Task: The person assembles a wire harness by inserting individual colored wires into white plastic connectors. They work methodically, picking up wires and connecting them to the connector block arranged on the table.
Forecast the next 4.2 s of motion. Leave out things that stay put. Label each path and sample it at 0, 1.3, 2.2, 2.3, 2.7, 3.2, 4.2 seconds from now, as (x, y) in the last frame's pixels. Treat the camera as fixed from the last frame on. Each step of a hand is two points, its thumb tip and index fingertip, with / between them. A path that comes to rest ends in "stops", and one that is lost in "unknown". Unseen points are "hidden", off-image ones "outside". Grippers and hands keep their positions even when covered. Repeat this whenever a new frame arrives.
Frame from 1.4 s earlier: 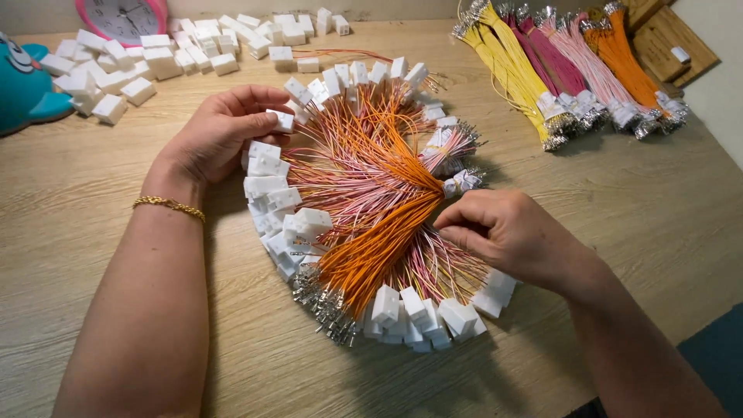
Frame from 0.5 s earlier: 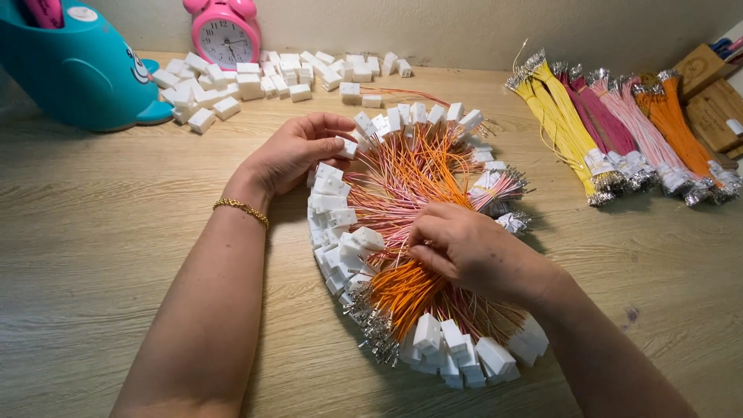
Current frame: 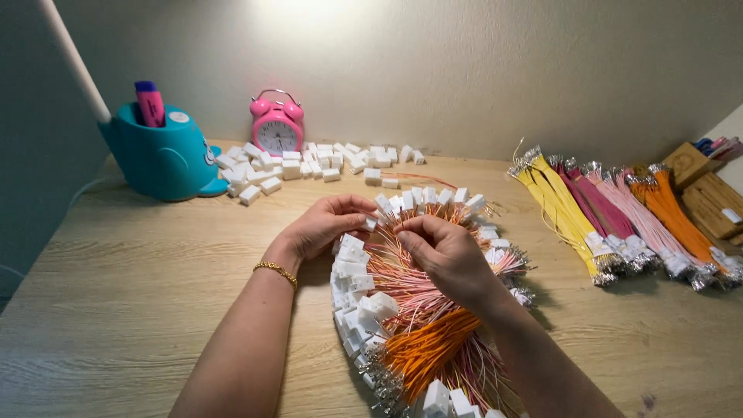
orange wire with metal terminal: (398, 232) (390, 233) (385, 228) stops
right hand: (402, 238)/(394, 239) (394, 227)/(393, 231) (389, 227)/(391, 235) stops

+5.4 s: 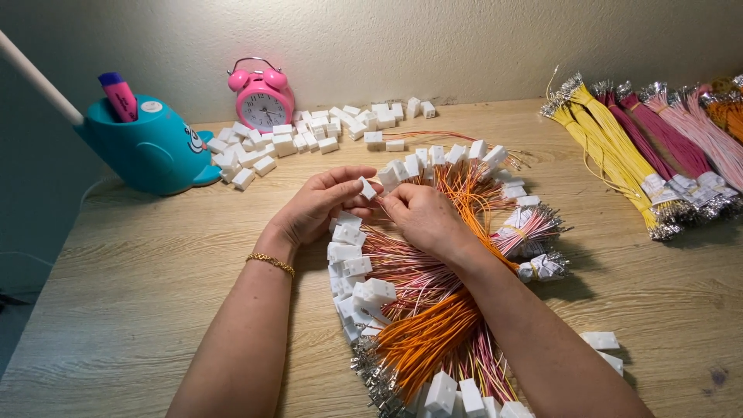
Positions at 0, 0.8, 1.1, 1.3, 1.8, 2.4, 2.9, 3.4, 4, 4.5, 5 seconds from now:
orange wire with metal terminal: hidden hidden hidden hidden (430, 304) (427, 298) (390, 311) (405, 233) (386, 202) stops
right hand: (386, 200)/(380, 210) (386, 203)/(385, 208) (429, 206)/(431, 212) (466, 306)/(460, 305) (438, 307)/(431, 312) (430, 298)/(424, 299) (389, 310)/(394, 322) (408, 233)/(402, 233) (386, 200)/(386, 208) (392, 201)/(396, 212) (390, 199)/(397, 211)

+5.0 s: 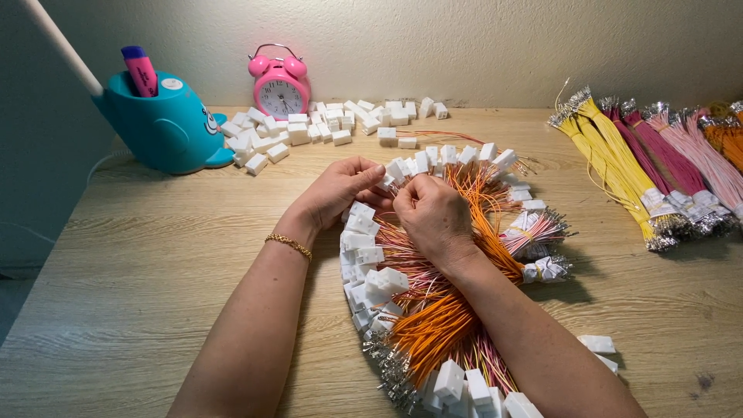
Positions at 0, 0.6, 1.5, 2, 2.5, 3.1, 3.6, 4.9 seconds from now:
left hand: (386, 166)/(384, 172) (390, 169)/(383, 172) (389, 169)/(385, 172) (388, 184)/(386, 172) stops
right hand: (405, 192)/(411, 204) (396, 189)/(402, 200) (400, 186)/(399, 181) (392, 207)/(394, 210) (411, 190)/(408, 199) (390, 201)/(392, 191) (441, 270)/(432, 278) (406, 204)/(403, 206)

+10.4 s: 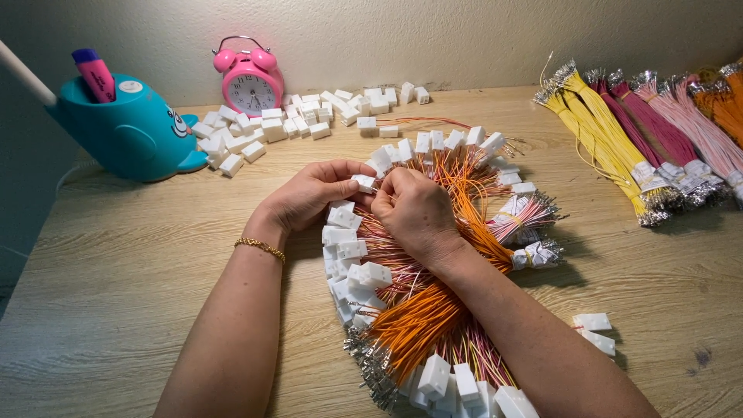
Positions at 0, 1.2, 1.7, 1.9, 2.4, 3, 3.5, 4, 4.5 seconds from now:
left hand: (362, 186)/(374, 173) (360, 189)/(371, 175) (360, 188)/(369, 174) (358, 191)/(367, 177) (349, 191)/(359, 178) (347, 190)/(355, 179) (348, 193)/(357, 182) (356, 191)/(366, 181) (353, 191)/(366, 178)
right hand: (386, 190)/(387, 198) (391, 192)/(395, 202) (390, 195)/(392, 207) (399, 199)/(398, 214) (389, 198)/(390, 208) (393, 194)/(392, 210) (389, 195)/(387, 201) stops

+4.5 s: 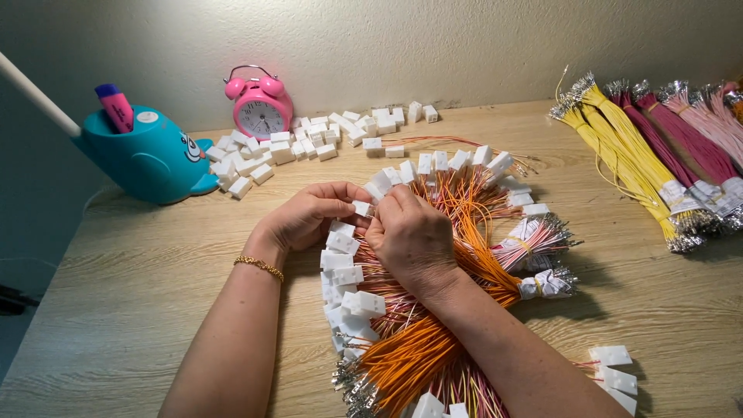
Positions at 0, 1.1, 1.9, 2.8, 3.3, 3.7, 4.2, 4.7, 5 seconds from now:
left hand: (355, 212)/(368, 199) (361, 213)/(368, 200) (365, 212)/(373, 198) (352, 217)/(374, 185) (358, 216)/(376, 184) (356, 201)/(375, 183) (358, 194)/(372, 183) (359, 198)/(372, 194) (358, 193)/(369, 182)
right hand: (386, 218)/(385, 223) (384, 217)/(382, 225) (380, 216)/(380, 221) (359, 220)/(358, 218) (375, 223)/(379, 235) (389, 211)/(388, 222) (401, 215)/(390, 214) (408, 334)/(409, 341) (408, 323)/(407, 334)

